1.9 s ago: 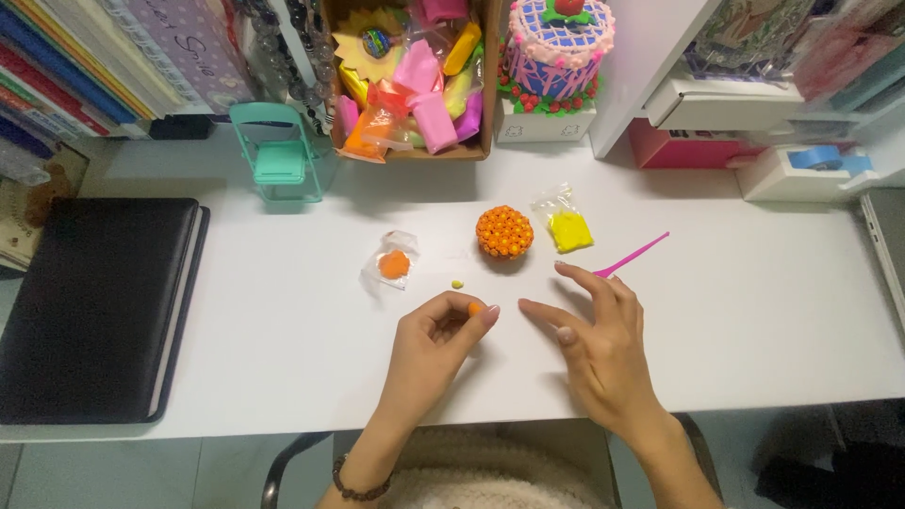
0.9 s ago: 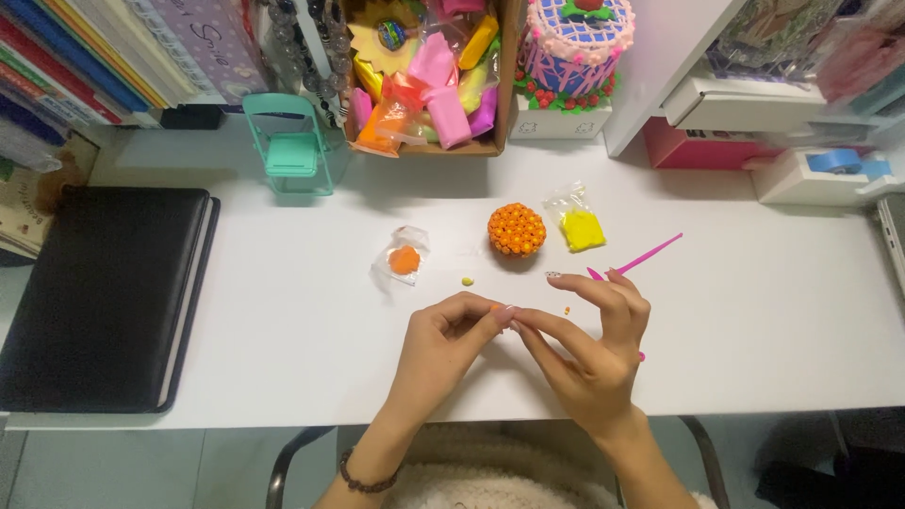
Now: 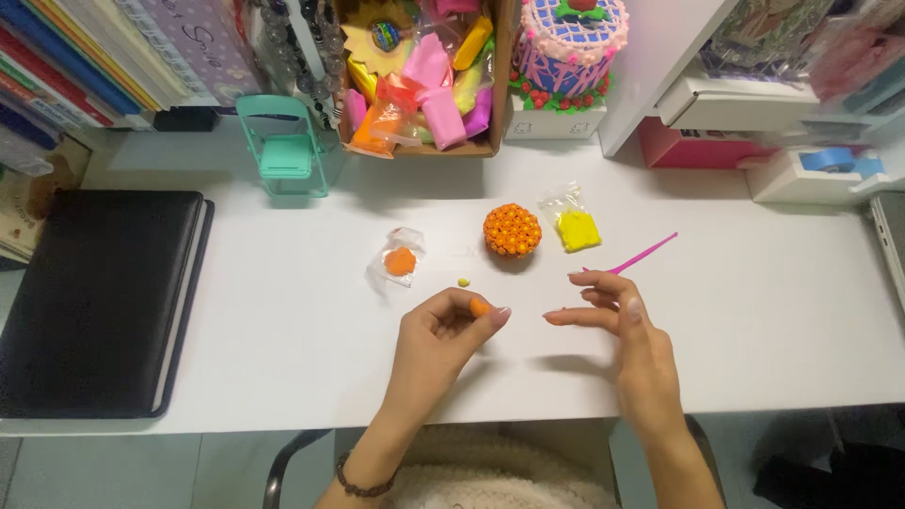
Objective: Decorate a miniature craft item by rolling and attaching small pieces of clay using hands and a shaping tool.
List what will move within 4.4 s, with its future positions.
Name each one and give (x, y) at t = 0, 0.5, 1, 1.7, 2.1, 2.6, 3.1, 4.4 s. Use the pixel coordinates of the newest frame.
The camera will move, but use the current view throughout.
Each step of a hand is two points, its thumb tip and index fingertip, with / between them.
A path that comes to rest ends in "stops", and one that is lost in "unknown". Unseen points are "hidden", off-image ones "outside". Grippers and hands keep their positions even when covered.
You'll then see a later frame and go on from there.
small orange clay lump: (479, 307) (488, 303) (491, 305) (492, 303) (502, 305) stops
left hand: (502, 312)/(490, 319) (500, 307)/(501, 314) (504, 311)/(504, 318) (502, 309)/(505, 312) stops
right hand: (635, 298)/(552, 317) (554, 374)/(539, 317) (555, 383)/(542, 328) (558, 376)/(540, 323) (674, 335)/(618, 285) (618, 346)/(590, 300) (658, 344)/(637, 285) (594, 329)/(574, 314)

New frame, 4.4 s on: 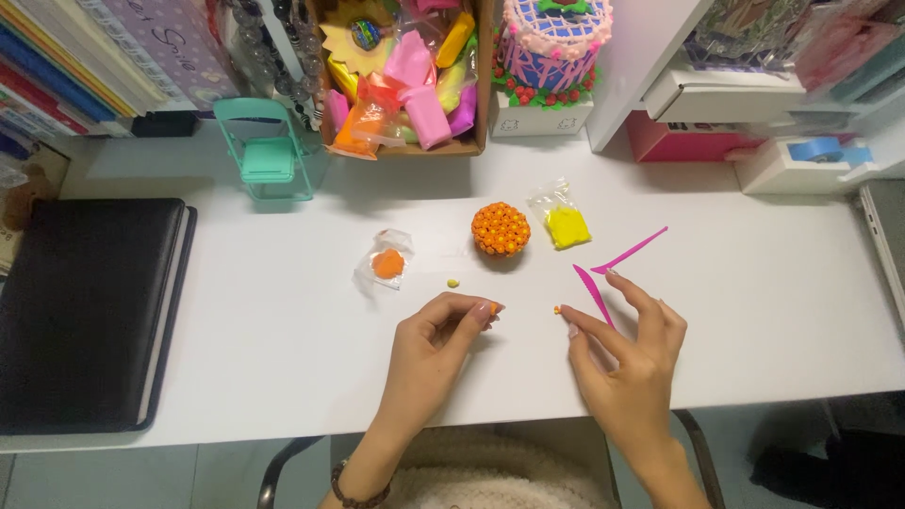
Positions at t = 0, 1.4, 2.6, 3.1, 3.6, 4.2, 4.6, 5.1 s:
small orange clay lump: (492, 308) (503, 322) (487, 315) (474, 304) stops
left hand: (487, 308)/(497, 312) (495, 318)/(508, 329) (502, 321)/(502, 326) (479, 308)/(488, 316) (481, 307)/(487, 313) stops
right hand: (583, 327)/(562, 313) (507, 325)/(505, 301) (515, 321)/(510, 319) (620, 293)/(563, 290) (574, 325)/(553, 280) (582, 343)/(557, 294) (601, 340)/(558, 291) (585, 317)/(563, 274)

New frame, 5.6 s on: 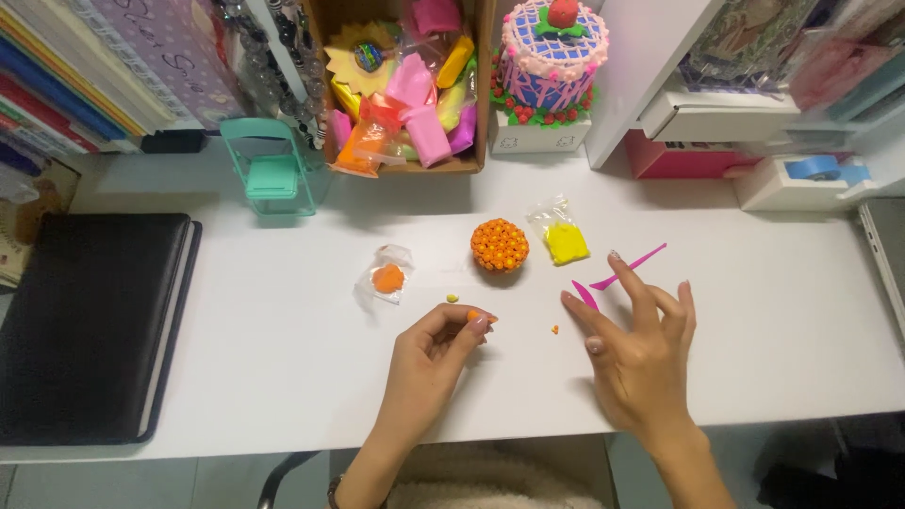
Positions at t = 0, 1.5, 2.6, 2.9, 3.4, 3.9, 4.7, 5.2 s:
small orange clay lump: (475, 317) (478, 317) (478, 316) (492, 324) (492, 332) stops
left hand: (481, 322)/(489, 326) (484, 323)/(490, 326) (482, 324)/(490, 328) (482, 323)/(496, 325) (484, 327)/(501, 335) (486, 328)/(503, 347) (478, 323)/(501, 328) (481, 325)/(501, 327)
right hand: (592, 343)/(566, 299) (636, 331)/(558, 302) (585, 322)/(582, 316) (537, 344)/(541, 311) (507, 331)/(504, 324) (498, 336)/(499, 322) (564, 324)/(548, 319) (540, 319)/(539, 314)

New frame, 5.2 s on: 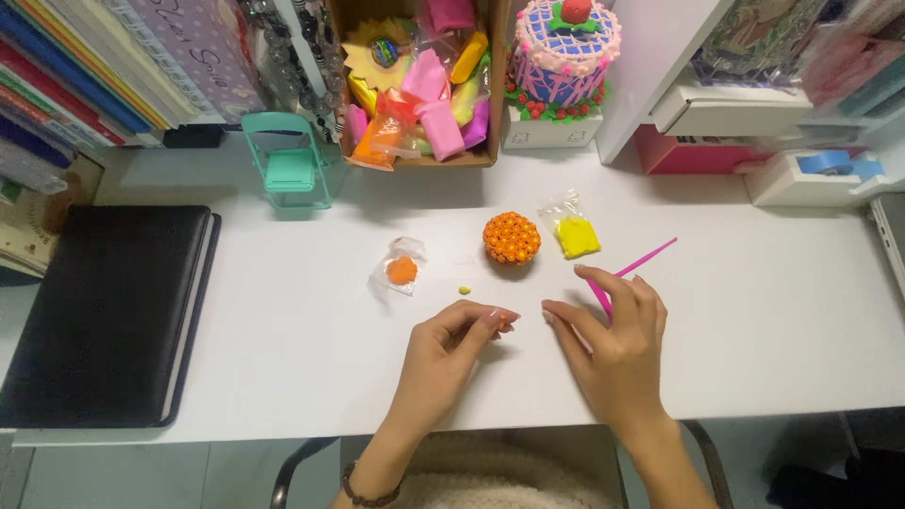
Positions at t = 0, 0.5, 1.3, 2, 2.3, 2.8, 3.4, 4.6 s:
left hand: (494, 314)/(513, 317) (493, 313)/(513, 317) (495, 312)/(514, 315) (494, 308)/(511, 313) (542, 441)/(540, 432) (480, 333)/(496, 341) (495, 326)/(509, 334) (498, 329)/(510, 338)
right hand: (551, 310)/(551, 305) (555, 342)/(548, 308) (566, 363)/(549, 321) (561, 372)/(537, 320) (579, 376)/(540, 328) (583, 371)/(552, 329) (593, 373)/(552, 335) (661, 318)/(616, 272)

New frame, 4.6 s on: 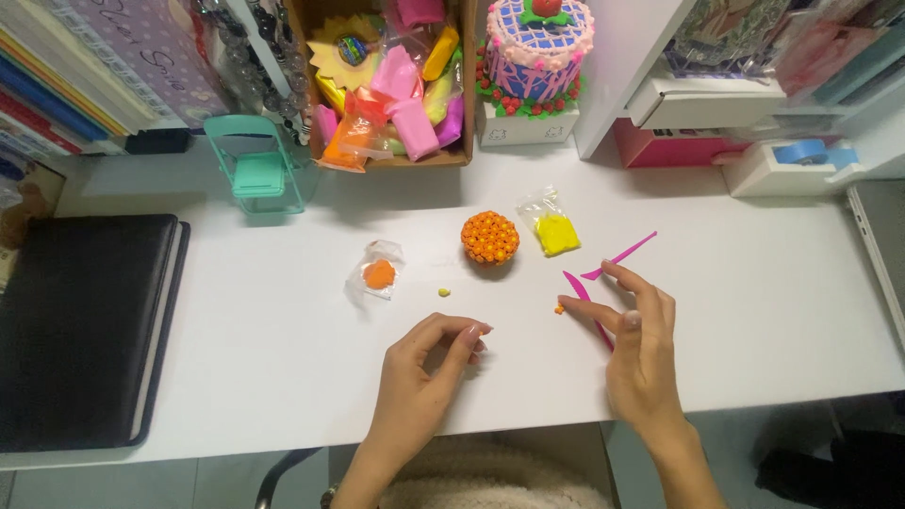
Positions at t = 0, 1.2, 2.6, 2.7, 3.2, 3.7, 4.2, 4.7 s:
right hand: (636, 316)/(593, 269) (565, 336)/(572, 328) (539, 331)/(518, 315) (560, 335)/(511, 315) (525, 381)/(504, 322) (543, 369)/(521, 323) (538, 376)/(515, 323) (545, 380)/(519, 331)

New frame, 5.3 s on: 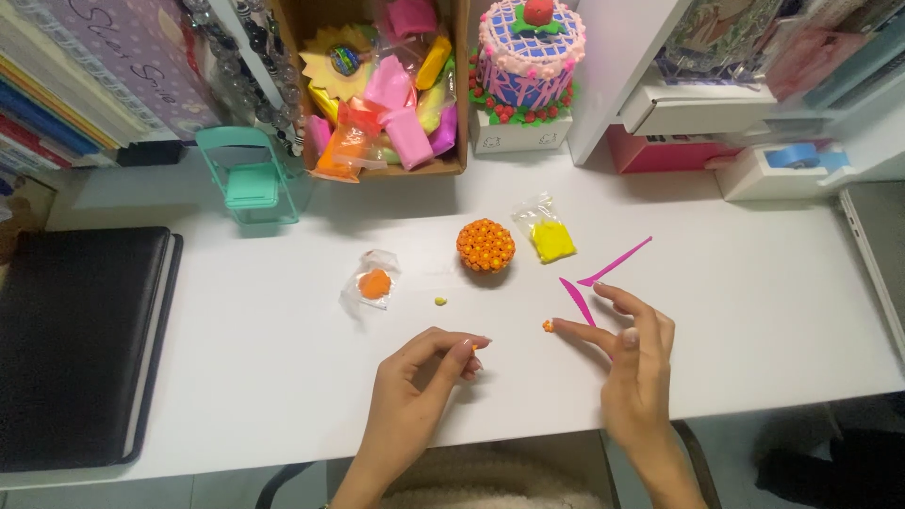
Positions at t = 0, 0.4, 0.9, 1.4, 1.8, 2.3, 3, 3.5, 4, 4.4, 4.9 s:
tiny orange clay flower: (547, 325) (548, 327) (548, 327) (548, 327) (553, 331) (554, 336) (563, 348) (554, 352) (551, 349) (551, 356) (544, 354)
left hand: (467, 345)/(487, 350) (466, 345)/(488, 349) (477, 351)/(494, 338) (495, 359)/(499, 341) (499, 363)/(498, 337) (509, 361)/(509, 326) (555, 341)/(553, 319) (547, 339)/(546, 322) (541, 336)/(543, 322) (543, 349)/(543, 330) (532, 346)/(540, 333)
right hand: (636, 332)/(566, 315) (631, 330)/(585, 288) (617, 338)/(564, 311) (562, 338)/(550, 312) (555, 343)/(552, 328) (556, 342)/(560, 334) (563, 357)/(563, 337) (554, 359)/(552, 339) (550, 355)/(554, 336) (545, 363)/(546, 329) (541, 369)/(551, 320)

